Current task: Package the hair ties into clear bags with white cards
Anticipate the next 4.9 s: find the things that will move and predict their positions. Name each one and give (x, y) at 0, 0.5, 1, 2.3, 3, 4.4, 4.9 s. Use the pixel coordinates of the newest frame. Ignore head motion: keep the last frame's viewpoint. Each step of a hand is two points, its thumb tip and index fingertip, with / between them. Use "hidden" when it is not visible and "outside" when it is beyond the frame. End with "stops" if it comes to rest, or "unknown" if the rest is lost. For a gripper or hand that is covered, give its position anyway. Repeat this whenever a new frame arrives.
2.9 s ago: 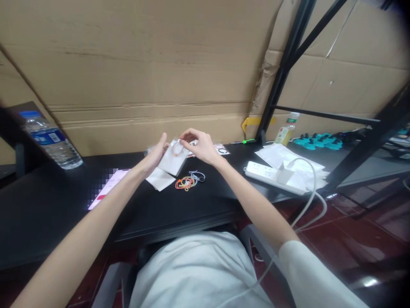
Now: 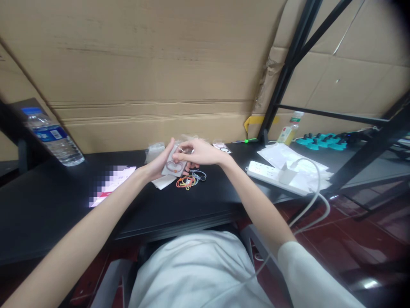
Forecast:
clear bag with white card and pink hair tie: (175, 162) (174, 158) (172, 151) (176, 160) (176, 159) (185, 156) (179, 158)
left hand: (177, 137)/(195, 157) (169, 135)/(191, 152) (169, 133)/(187, 148) (179, 142)/(193, 157) (177, 145)/(176, 142) (180, 145)/(175, 138) (177, 144)/(173, 143)
right hand: (172, 162)/(174, 161) (176, 145)/(177, 146) (193, 144)/(194, 143) (189, 143)/(187, 140) (187, 143)/(184, 138) (190, 143)/(186, 141) (183, 147)/(180, 147)

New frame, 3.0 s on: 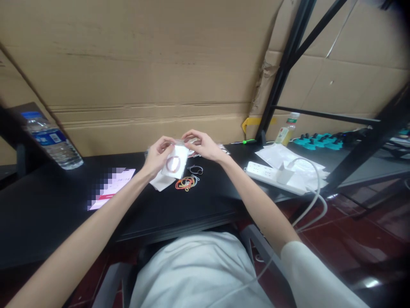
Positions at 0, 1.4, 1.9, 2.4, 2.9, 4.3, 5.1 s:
clear bag with white card and pink hair tie: (175, 161) (183, 159) (179, 162) (181, 157) (182, 160) (172, 150) (174, 147)
left hand: (176, 147)/(175, 144) (178, 147)/(173, 140) (176, 146)/(172, 145) (174, 143)/(172, 149) (178, 149)/(176, 152) (169, 145)/(165, 148) (167, 141)/(167, 142)
right hand: (185, 145)/(182, 140) (188, 145)/(184, 143) (182, 149)/(179, 149) (183, 145)/(180, 144) (182, 147)/(179, 147) (194, 143)/(190, 142) (183, 149)/(179, 148)

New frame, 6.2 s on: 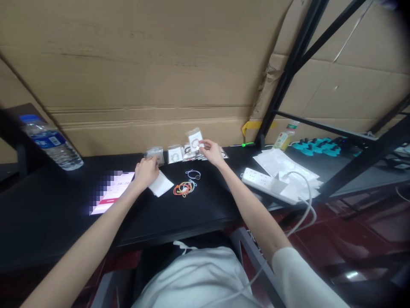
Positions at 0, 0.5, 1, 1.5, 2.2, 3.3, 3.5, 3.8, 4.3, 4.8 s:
clear bag with white card and pink hair tie: (195, 140) (187, 147) (185, 150) (183, 147) (182, 146) hidden hidden hidden hidden hidden
clear plastic bag: hidden (154, 156) (157, 156) (155, 155) (156, 154) (177, 151) (174, 151) (163, 152) (155, 150) (154, 150)
left hand: (155, 165)/(159, 160) (156, 165)/(159, 163) (155, 155)/(155, 153) (151, 150)/(150, 148) (151, 150)/(151, 148) (163, 160)/(171, 158) (175, 161)/(169, 150) (166, 157)/(158, 148) (161, 153)/(151, 148) (162, 152)/(150, 147)
right hand: (201, 148)/(198, 143) (190, 154)/(188, 151) (191, 156)/(188, 153) (178, 163)/(175, 157) (171, 162)/(173, 159) (189, 148)/(189, 145) (186, 148)/(186, 146) (174, 149)/(175, 148) (175, 163)/(175, 160) (177, 159)/(175, 156)

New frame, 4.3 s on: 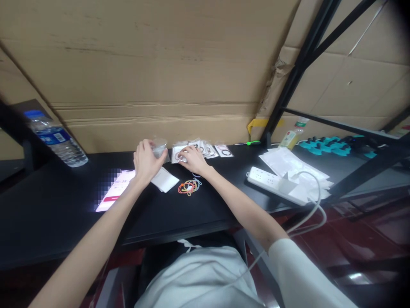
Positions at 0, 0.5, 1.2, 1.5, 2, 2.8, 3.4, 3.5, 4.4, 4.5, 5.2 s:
clear plastic bag: (159, 147) (158, 148) (159, 148) (160, 148) (163, 150) (173, 153) (173, 156) (172, 159) (177, 161) stops
white card: (165, 180) (165, 180) (165, 180) (166, 180) (186, 153) (190, 139) (190, 143) (189, 143) (193, 139) (192, 140) (184, 150)
left hand: (165, 151)/(155, 145) (166, 149)/(154, 145) (167, 149)/(154, 145) (168, 151)/(155, 145) (167, 154)/(158, 139) (180, 164)/(169, 146) (183, 164)/(175, 151) (182, 161)/(176, 151) (181, 161)/(183, 148) (181, 158)/(182, 148) (179, 155)/(177, 153)
right hand: (179, 161)/(179, 157) (181, 157)/(179, 154) (164, 175)/(173, 167) (169, 178)/(172, 168) (191, 153)/(189, 151) (192, 145)/(197, 130) (190, 147)/(194, 138) (190, 147)/(193, 139) (194, 145)/(196, 135) (192, 146)/(195, 136) (188, 152)/(187, 147)

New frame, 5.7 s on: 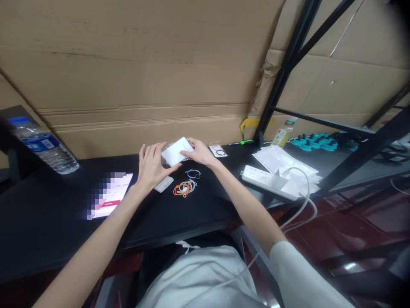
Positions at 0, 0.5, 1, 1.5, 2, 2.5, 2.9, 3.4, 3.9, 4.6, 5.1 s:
white card: (177, 151) (175, 156) (172, 158) (171, 158) (169, 159) (169, 159) (169, 159) (170, 159) (171, 160) (167, 159) (166, 158)
left hand: (179, 164)/(169, 145) (174, 167)/(172, 148) (175, 168)/(173, 150) (173, 166)/(172, 152) (171, 165)/(171, 152) (173, 162)/(171, 151) stops
right hand: (181, 153)/(181, 144) (176, 158)/(177, 152) (175, 159)/(177, 152) (178, 158)/(174, 153) (174, 156)/(180, 147) (171, 159)/(172, 159) (173, 159)/(173, 159) (173, 157)/(174, 158) (175, 155)/(175, 157) (180, 157)/(171, 158) (192, 168)/(189, 166)

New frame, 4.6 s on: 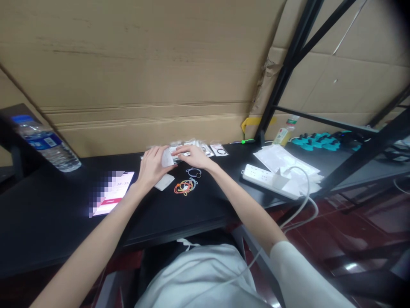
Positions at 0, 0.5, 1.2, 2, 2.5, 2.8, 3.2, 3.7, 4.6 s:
lavender hair tie with black charm: (194, 173) (194, 173) (188, 145) (166, 151) (166, 154) (173, 155) (175, 157) (169, 158) (167, 164)
left hand: (175, 164)/(170, 149) (177, 162)/(169, 149) (179, 161)/(165, 150) (180, 160)/(162, 151) (178, 159)/(161, 151) (179, 154)/(170, 151) (164, 143)/(186, 158) (162, 142)/(185, 154) (152, 140)/(179, 149)
right hand: (181, 156)/(171, 157) (193, 167)/(189, 165) (191, 141)/(188, 138) (169, 148)/(171, 146) (166, 154)/(166, 151) (178, 151)/(175, 148) (177, 151)/(177, 148) (172, 149)/(171, 150) (173, 160)/(166, 159)

